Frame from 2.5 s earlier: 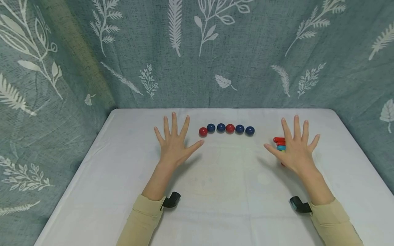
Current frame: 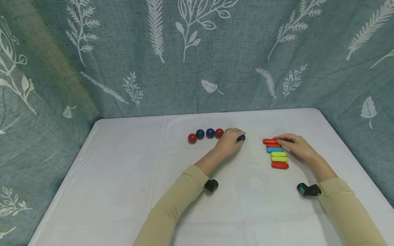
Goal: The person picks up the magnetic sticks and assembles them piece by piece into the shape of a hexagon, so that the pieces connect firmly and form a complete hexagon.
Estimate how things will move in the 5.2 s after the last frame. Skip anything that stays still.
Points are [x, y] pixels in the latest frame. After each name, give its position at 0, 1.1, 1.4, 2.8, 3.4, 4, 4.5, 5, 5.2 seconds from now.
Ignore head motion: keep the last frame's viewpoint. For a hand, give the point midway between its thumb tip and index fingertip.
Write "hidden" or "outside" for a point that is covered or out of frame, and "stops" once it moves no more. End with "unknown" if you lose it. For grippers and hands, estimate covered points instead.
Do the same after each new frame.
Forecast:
dark blue magnetic ball: [241, 138] [224, 164] [216, 170] [185, 190] stops
red magnetic stick: [270, 141] [270, 141] [270, 141] [256, 141] [236, 154] [218, 170] [201, 185] stops
left hand: [235, 136] [219, 163] [211, 169] [181, 187] stops
right hand: [265, 139] [265, 139] [265, 139] [249, 141] [226, 154] [209, 170] [193, 183] [194, 177] [205, 155]

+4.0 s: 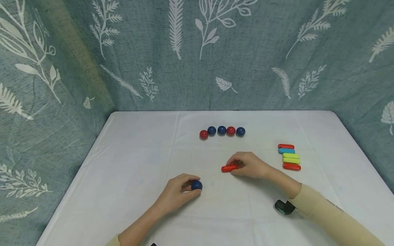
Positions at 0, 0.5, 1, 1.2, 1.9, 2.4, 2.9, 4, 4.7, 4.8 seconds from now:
dark blue magnetic ball: [241, 132] [241, 132] [241, 132] [241, 132] [240, 132] [236, 146] [228, 167] [223, 176] stops
red magnetic stick: [229, 168] [212, 181] stops
left hand: [192, 184] [193, 184] [194, 184] [194, 184] [194, 185] [194, 185] [194, 185] [209, 177] [214, 176] [214, 176]
right hand: [220, 167] [204, 179] [205, 173] [216, 152] [232, 130] [227, 145] [217, 166] [215, 174] [261, 146] [267, 144]

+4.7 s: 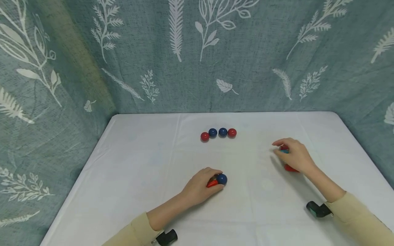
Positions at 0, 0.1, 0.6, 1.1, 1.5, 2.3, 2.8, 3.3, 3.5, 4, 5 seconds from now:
dark blue magnetic ball: [222, 179] [222, 179] [222, 180] [221, 179] [221, 180] [220, 180] [217, 180] [216, 179] [216, 179] [209, 177] hidden
red magnetic ball: [232, 133] [232, 133] [232, 133] [232, 133] [232, 133] [232, 133] [232, 133] [232, 133] [232, 134] [233, 159] [232, 169]
red magnetic stick: [284, 147] [284, 147] [275, 146] [250, 161] [239, 171] [232, 176] [228, 177] [229, 177] [229, 177] [223, 174] [222, 175]
left hand: [215, 178] [215, 178] [215, 178] [213, 178] [213, 178] [214, 178] [217, 178] [216, 178] [216, 178] [210, 176] [218, 170]
right hand: [262, 148] [268, 146] [260, 146] [237, 160] [226, 171] [222, 175] [220, 169] [225, 132] [224, 133] [224, 158] [223, 168]

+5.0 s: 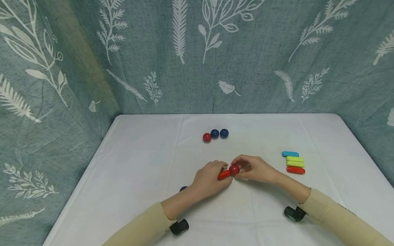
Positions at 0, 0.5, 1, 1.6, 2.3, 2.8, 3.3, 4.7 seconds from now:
dark blue magnetic ball: [184, 189] [183, 190] [176, 190] [176, 190] [176, 190] [174, 191] [167, 194] [159, 194]
red magnetic ball: [235, 169] [234, 171] [231, 173] [228, 173] [227, 173] [226, 173] [221, 172] [214, 173]
dark blue magnetic ball: [224, 133] [224, 133] [224, 133] [224, 133] [224, 133] [224, 133] [224, 133] [239, 163]
red magnetic stick: hidden [193, 185] hidden hidden hidden [182, 187] [180, 187] [173, 188]
light blue magnetic stick: [290, 154] [290, 154] [289, 153] [258, 159] [240, 170] [238, 170] [232, 170] [225, 170]
right hand: [225, 169] [242, 161] [270, 152] [245, 158] [227, 170] [229, 170] [226, 147] [229, 162]

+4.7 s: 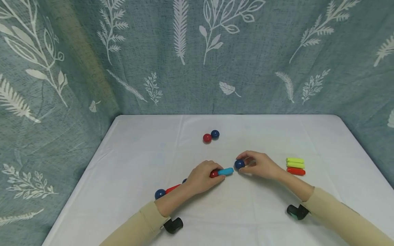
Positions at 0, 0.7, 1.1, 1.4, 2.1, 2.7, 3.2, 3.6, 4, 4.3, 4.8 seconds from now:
dark blue magnetic ball: [160, 195] [160, 195] [160, 195] [156, 195] [151, 195] [151, 195] [148, 195] [143, 197] stops
dark blue magnetic ball: [185, 181] [185, 181] [187, 184] [183, 184] [179, 184] [179, 184] [176, 185] [171, 186] stops
red magnetic ball: [214, 174] hidden hidden hidden hidden hidden [199, 175] [195, 176] stops
dark blue magnetic ball: [239, 164] [238, 169] [238, 170] [235, 171] [231, 171] [230, 172] [229, 172] [225, 172] stops
dark blue magnetic ball: [215, 135] [215, 135] [215, 135] [215, 135] [215, 135] [215, 135] [215, 135] [215, 135] [215, 135] [215, 135] [223, 143]
red magnetic stick: [173, 189] [173, 189] [174, 190] [170, 189] [165, 190] [165, 190] [162, 191] [157, 192] stops
red magnetic stick: hidden hidden [197, 180] [193, 180] [188, 180] [188, 180] [189, 181] [184, 182] stops
yellow-green magnetic stick: [295, 160] [295, 160] [295, 160] [287, 159] [269, 159] [243, 170] [241, 171] [237, 171] stops
left hand: [215, 172] [222, 170] [231, 168] [228, 170] [224, 171] [223, 171] [228, 170] [225, 171] stops
right hand: [230, 163] [229, 168] [243, 164] [268, 154] [256, 158] [232, 169] [233, 170] [226, 152] [211, 136] [207, 135] [214, 143]

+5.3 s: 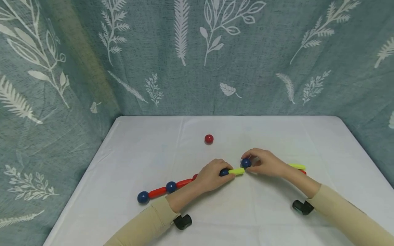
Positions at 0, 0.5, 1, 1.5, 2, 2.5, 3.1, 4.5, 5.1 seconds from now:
dark blue magnetic ball: [143, 197] [143, 197] [149, 192] [170, 185] [210, 204] [224, 206] [245, 205] stops
dark blue magnetic ball: [171, 187] [171, 187] [180, 177] [188, 167] [198, 178] hidden hidden [216, 205] [216, 205]
red magnetic ball: [196, 176] [196, 176] [203, 172] [210, 159] [208, 157] [203, 162] [197, 179] [197, 184] [197, 184]
dark blue magnetic ball: [224, 172] [224, 172] [227, 165] [235, 154] [232, 153] [224, 151] [208, 157] hidden hidden
dark blue magnetic ball: [246, 163] [248, 168] [252, 162] [258, 156] [256, 157] [248, 151] [231, 151] [231, 153] [227, 156]
red magnetic stick: [158, 192] [158, 192] [169, 184] [180, 176] [204, 190] [218, 197] [234, 205] [232, 206] [232, 206]
red magnetic stick: [184, 182] [184, 182] [194, 175] [199, 164] [203, 167] [203, 173] [204, 186] [206, 194] [206, 194]
light blue magnetic stick: hidden hidden [215, 169] [223, 157] [221, 155] [214, 156] [203, 167] hidden [199, 180]
yellow-green magnetic stick: [236, 172] [236, 171] [240, 165] [247, 157] [245, 157] [236, 152] [220, 154] [222, 154] [218, 157]
yellow-green magnetic stick: [297, 166] [297, 166] [297, 166] [297, 166] [297, 166] [297, 166] [297, 166] [282, 160] [241, 156]
left hand: [225, 172] [224, 171] [194, 170] [173, 179] [194, 191] [213, 201] [231, 203] [221, 151] [218, 154]
right hand: [235, 163] [235, 169] [232, 164] [239, 157] [237, 157] [232, 152] [216, 152] [266, 159] [229, 154]

